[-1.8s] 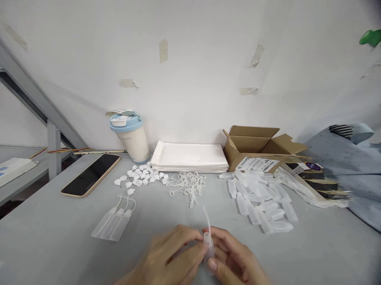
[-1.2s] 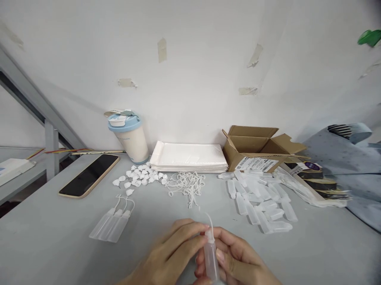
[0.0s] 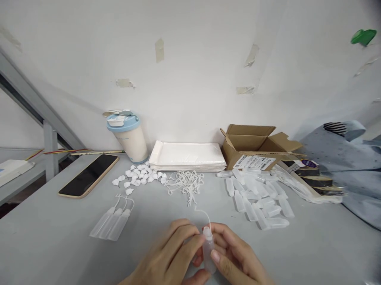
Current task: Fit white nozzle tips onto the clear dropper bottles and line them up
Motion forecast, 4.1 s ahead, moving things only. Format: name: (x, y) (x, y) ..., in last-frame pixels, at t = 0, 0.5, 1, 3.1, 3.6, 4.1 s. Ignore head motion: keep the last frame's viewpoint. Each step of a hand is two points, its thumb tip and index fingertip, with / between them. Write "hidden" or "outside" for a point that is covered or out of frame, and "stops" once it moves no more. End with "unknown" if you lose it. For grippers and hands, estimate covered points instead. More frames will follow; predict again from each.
clear dropper bottle: (209, 253) (206, 250) (208, 249) (129, 225) (128, 225) hidden
white nozzle tip with strap: (207, 216) (200, 219) (203, 216) (137, 200) (138, 201) hidden
left hand: (198, 254)/(207, 243) (205, 259)/(204, 247) (208, 262)/(205, 233) (114, 238)/(133, 207) (119, 234)/(134, 206) (165, 200)/(174, 204)
right hand: (213, 251)/(200, 239) (212, 263)/(198, 230) (211, 255)/(199, 232) unknown

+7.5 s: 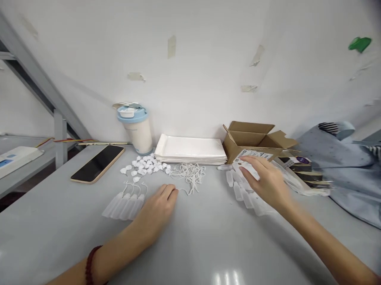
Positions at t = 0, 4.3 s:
clear dropper bottle: (249, 169) (219, 232)
white nozzle tip with strap: (183, 190) (207, 207)
left hand: (166, 200)/(175, 202) (195, 233)/(212, 224)
right hand: (239, 166)/(239, 159) (220, 221)/(214, 222)

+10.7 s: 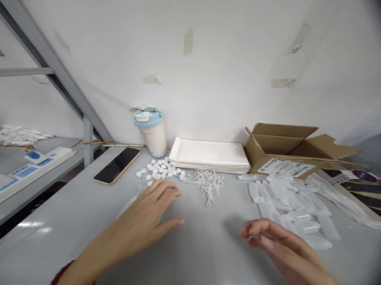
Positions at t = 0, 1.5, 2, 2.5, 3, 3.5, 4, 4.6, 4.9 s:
white nozzle tip with strap: hidden hidden hidden hidden hidden hidden (215, 201) (220, 241) (219, 245)
left hand: (180, 222)/(181, 203) (205, 230)/(210, 203) (204, 228)/(209, 203) (206, 234)/(213, 206) (199, 223)/(207, 196) (195, 219)/(206, 192) (199, 237)/(219, 215) (205, 240)/(218, 244) (203, 240)/(221, 240)

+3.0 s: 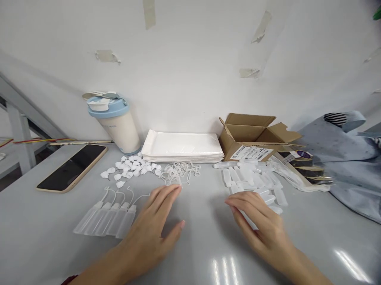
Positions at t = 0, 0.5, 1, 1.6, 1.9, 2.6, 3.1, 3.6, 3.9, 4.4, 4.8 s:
clear dropper bottle: hidden hidden (239, 193) (236, 195) (236, 195) (226, 206) (216, 215) (213, 221) (204, 238) (203, 243) (204, 244)
white nozzle tip with strap: hidden hidden (189, 192) (194, 229) (195, 233) (198, 234) (198, 224) (198, 218) (193, 213) (200, 224) (197, 221)
left hand: (175, 216)/(182, 189) (171, 213)/(180, 184) (174, 230)/(191, 206) (180, 232)/(193, 232) (179, 232)/(196, 228) (176, 227)/(193, 226) (184, 225)/(192, 224) (180, 216)/(184, 224) (187, 219)/(188, 229) (189, 234)/(194, 240) (189, 244)/(194, 247)
right hand: (237, 209)/(224, 207) (233, 212)/(221, 209) (237, 197)/(232, 188) (234, 199)/(229, 193) (237, 198)/(231, 199) (230, 208)/(225, 203) (222, 220)/(215, 211) (218, 226)/(211, 216) (210, 247)/(202, 234) (206, 255)/(197, 230) (207, 255)/(193, 232)

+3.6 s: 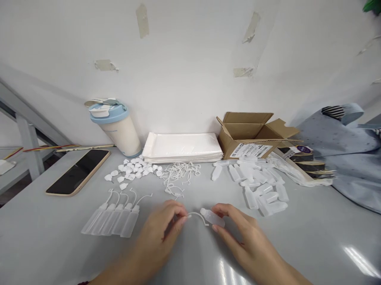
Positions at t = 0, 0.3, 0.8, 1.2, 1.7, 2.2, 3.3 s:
clear dropper bottle: (213, 219) (204, 235) (203, 239) (204, 240) (205, 243) (204, 247) (205, 253)
white nozzle tip with strap: (198, 215) (193, 211) (200, 222) (197, 218) (189, 228) (191, 233) (198, 218)
left hand: (181, 215)/(185, 222) (187, 217)/(189, 227) (189, 231)/(194, 236) (190, 240)/(194, 242) (194, 237)/(196, 243) (195, 239)/(203, 243) (189, 246)/(202, 232)
right hand: (218, 223)/(211, 213) (211, 243)/(203, 230) (207, 250)/(197, 227) (208, 251)/(193, 229) (207, 259)/(197, 237) (200, 266)/(195, 232) (202, 254)/(198, 223)

